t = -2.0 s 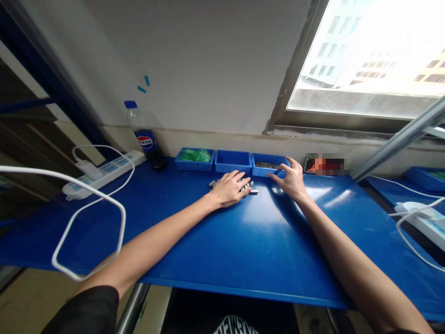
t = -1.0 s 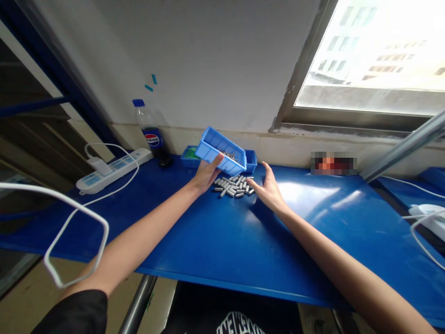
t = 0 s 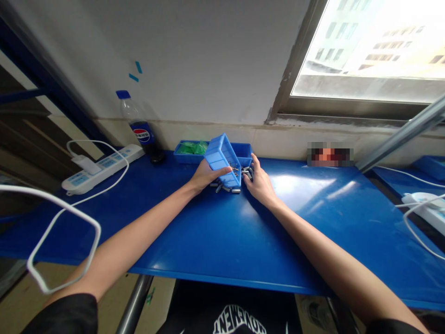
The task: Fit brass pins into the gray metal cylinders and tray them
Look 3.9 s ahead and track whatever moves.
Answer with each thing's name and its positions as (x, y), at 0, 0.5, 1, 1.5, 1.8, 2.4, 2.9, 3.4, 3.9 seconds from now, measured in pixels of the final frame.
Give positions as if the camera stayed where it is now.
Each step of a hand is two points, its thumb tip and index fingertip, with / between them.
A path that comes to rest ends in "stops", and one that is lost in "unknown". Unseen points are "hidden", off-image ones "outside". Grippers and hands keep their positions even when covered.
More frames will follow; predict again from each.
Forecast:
blue plastic tray: (224, 161) (234, 163) (244, 160) (252, 153) (273, 135) (272, 155) stops
blue plastic tray: (191, 152) (191, 152) (191, 152) (191, 152) (191, 152) (191, 152) (191, 152) (183, 152) (171, 142)
bunch of brass pins: (235, 172) (240, 179) (244, 186) stops
bunch of green plastic bags: (192, 148) (192, 148) (192, 148) (192, 148) (192, 148) (192, 148) (192, 148) (182, 148) (183, 133)
left hand: (233, 168)/(227, 164) (242, 176)/(233, 151) (252, 174)/(239, 145) (261, 158)/(241, 137) (237, 147)/(239, 141) (244, 169)/(240, 155) (244, 168)/(241, 154) (201, 168)/(202, 175) (203, 159)/(199, 149)
right hand: (244, 175)/(252, 154) (251, 166)/(251, 154) (256, 167)/(252, 157) (254, 167)/(251, 166) (277, 149)/(272, 146) (270, 165)/(269, 159) (268, 166)/(265, 155) (207, 161)/(205, 156) (203, 152)/(209, 151)

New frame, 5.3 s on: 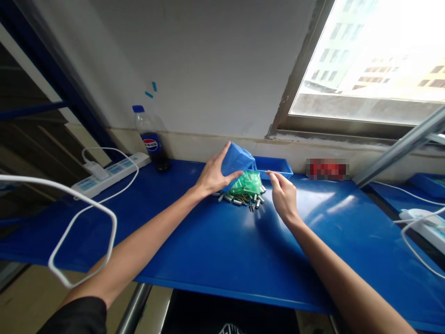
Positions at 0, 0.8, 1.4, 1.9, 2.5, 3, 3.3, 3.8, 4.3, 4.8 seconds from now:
blue plastic tray: (238, 165) (193, 160) (196, 161) stops
bunch of green plastic bags: (247, 184) (238, 187) stops
right hand: (272, 174)/(263, 174) (207, 168)/(206, 164) (236, 158)/(230, 155) (260, 173)/(259, 167) (261, 173)/(254, 169) (260, 177)/(255, 172) (257, 183)/(254, 182) (259, 180)/(257, 178) (260, 179)/(257, 176) (250, 180)/(253, 171)

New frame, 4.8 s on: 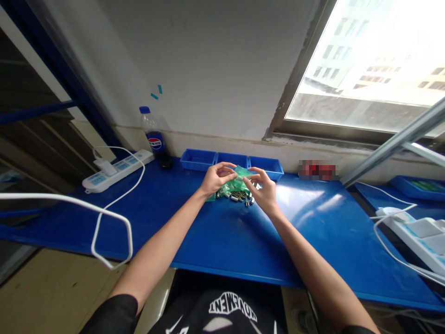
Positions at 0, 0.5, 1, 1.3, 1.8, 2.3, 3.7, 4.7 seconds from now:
small green plastic bag: (242, 173) (241, 176) (205, 156) (196, 161) (196, 161) (196, 161) hidden hidden
small green plastic bag: hidden hidden hidden hidden (242, 172) (235, 167) (198, 161) (198, 161)
small green plastic bag: hidden hidden hidden hidden hidden hidden (249, 167) (232, 165)
left hand: (239, 177)/(236, 168) (241, 180)/(231, 188) (211, 154)/(213, 160) (219, 161)/(223, 165) (236, 174)/(236, 178) (239, 176)/(235, 180) (236, 170)/(236, 175) (233, 172)/(231, 181)
right hand: (246, 179)/(249, 171) (247, 178)/(251, 170) (250, 175)/(250, 171) (247, 168)/(251, 170) (247, 172)/(248, 169) (241, 168)/(245, 165) (255, 169)/(248, 166) (238, 164)/(238, 166)

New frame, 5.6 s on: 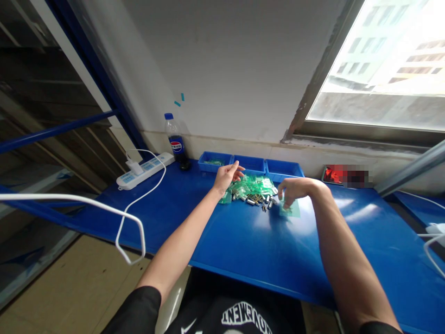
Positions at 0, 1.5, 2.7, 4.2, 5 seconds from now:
small green plastic bag: (289, 208) (214, 162) hidden hidden hidden
small green plastic bag: hidden hidden (251, 170) (215, 162) hidden
small green plastic bag: hidden hidden hidden (265, 171) (225, 156)
left hand: (240, 161)/(245, 171) (229, 159)/(234, 164) (254, 179)/(250, 182) (252, 173)/(252, 176) (228, 156)/(232, 163)
right hand: (287, 211)/(281, 200) (260, 175)/(259, 171) (254, 173)/(251, 163) (270, 164)/(267, 161) (257, 179)/(262, 178)

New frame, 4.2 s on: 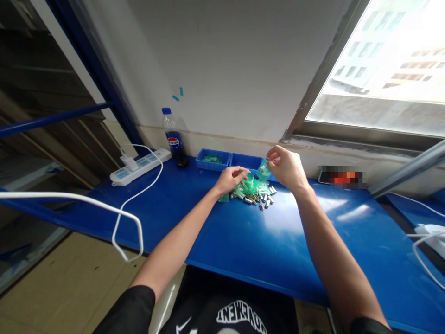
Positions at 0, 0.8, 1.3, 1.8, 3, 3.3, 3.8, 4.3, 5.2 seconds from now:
small green plastic bag: (264, 170) (223, 154) (213, 159) hidden hidden hidden hidden hidden hidden
small green plastic bag: hidden hidden hidden (263, 174) (222, 156) (210, 158) hidden hidden hidden
small green plastic bag: hidden hidden hidden hidden hidden hidden (263, 178) (253, 175) (215, 158)
left hand: (251, 172)/(250, 175) (227, 154)/(231, 161) (230, 156)/(235, 167) (244, 164)/(246, 174) (222, 152)/(226, 159) (223, 154)/(226, 161) (242, 163)/(243, 171) (253, 178)/(246, 184) (233, 160)/(235, 166)
right hand: (269, 163)/(266, 160) (255, 178)/(260, 177) (258, 183)/(258, 178) (269, 171)/(264, 167) (256, 176)/(256, 173) (259, 185)/(256, 178) (268, 182)/(262, 172) (254, 172)/(252, 162) (257, 185)/(260, 183)

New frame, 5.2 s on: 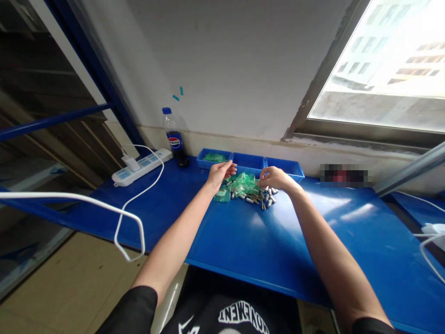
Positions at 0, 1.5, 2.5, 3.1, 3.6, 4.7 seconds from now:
small green plastic bag: hidden hidden (253, 173) (238, 162) (215, 156) (215, 156)
small green plastic bag: hidden hidden hidden hidden (243, 179) (246, 164)
left hand: (234, 160)/(236, 166) (221, 156)/(219, 159) (250, 173)/(247, 176) (236, 160)/(231, 165) (228, 157)/(228, 161) (244, 169)/(240, 172)
right hand: (258, 184)/(261, 182) (257, 179)/(259, 179) (258, 169)/(263, 160) (255, 170)/(258, 168) (250, 180)/(252, 176) (256, 158)/(258, 162)

